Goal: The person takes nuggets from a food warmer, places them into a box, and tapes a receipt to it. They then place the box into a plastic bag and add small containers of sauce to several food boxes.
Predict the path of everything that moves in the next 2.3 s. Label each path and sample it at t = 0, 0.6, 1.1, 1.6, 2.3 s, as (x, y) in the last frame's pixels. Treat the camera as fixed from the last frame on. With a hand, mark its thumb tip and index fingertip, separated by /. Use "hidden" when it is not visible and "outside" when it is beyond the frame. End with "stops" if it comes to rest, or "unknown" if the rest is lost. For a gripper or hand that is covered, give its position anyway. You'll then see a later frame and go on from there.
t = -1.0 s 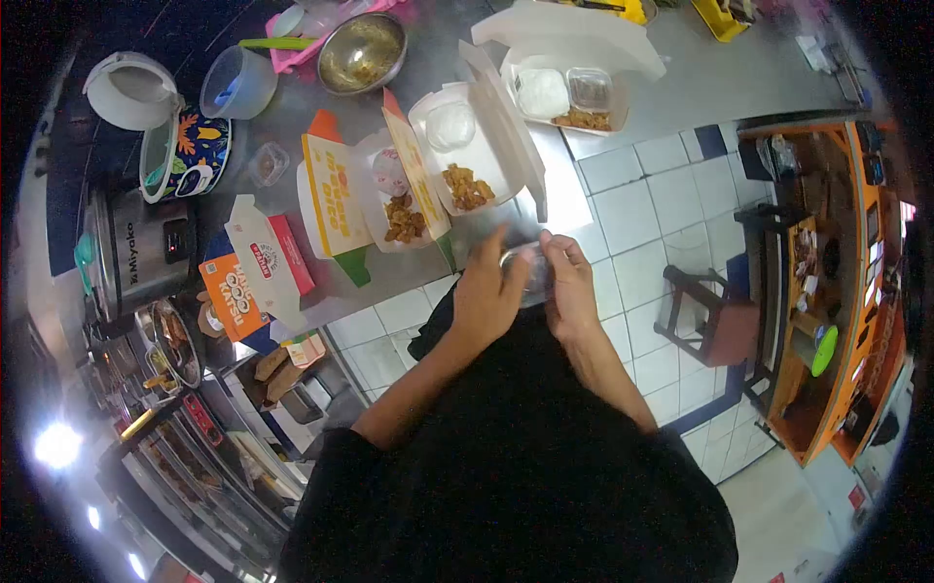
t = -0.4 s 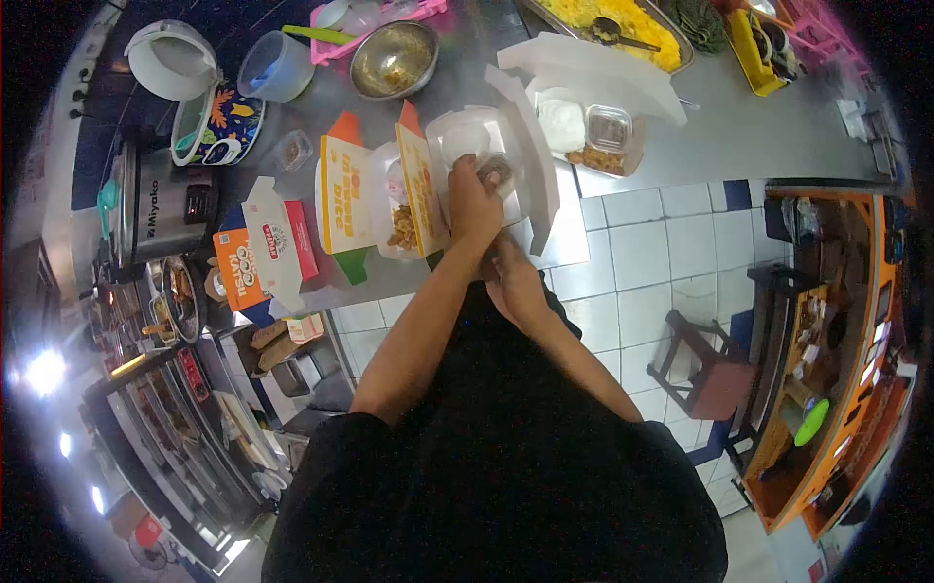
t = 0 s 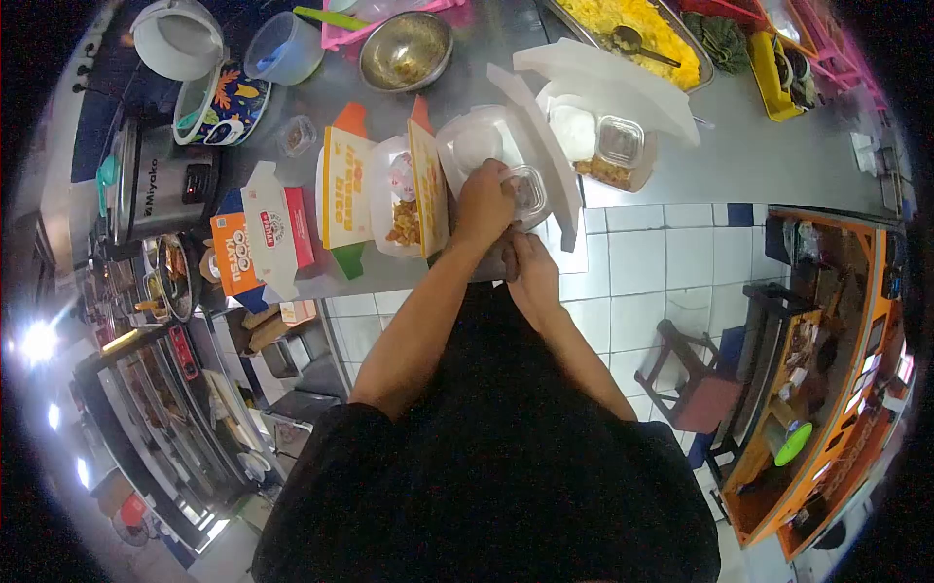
left hand: (515, 176)/(505, 171) (305, 145)/(302, 131) (313, 120)/(269, 128) (323, 107)/(295, 104) (336, 117)/(313, 101)
right hand: (512, 251)/(510, 233) (512, 260)/(516, 242) (482, 291)/(495, 272) (496, 288)/(505, 273) (505, 276)/(511, 262)

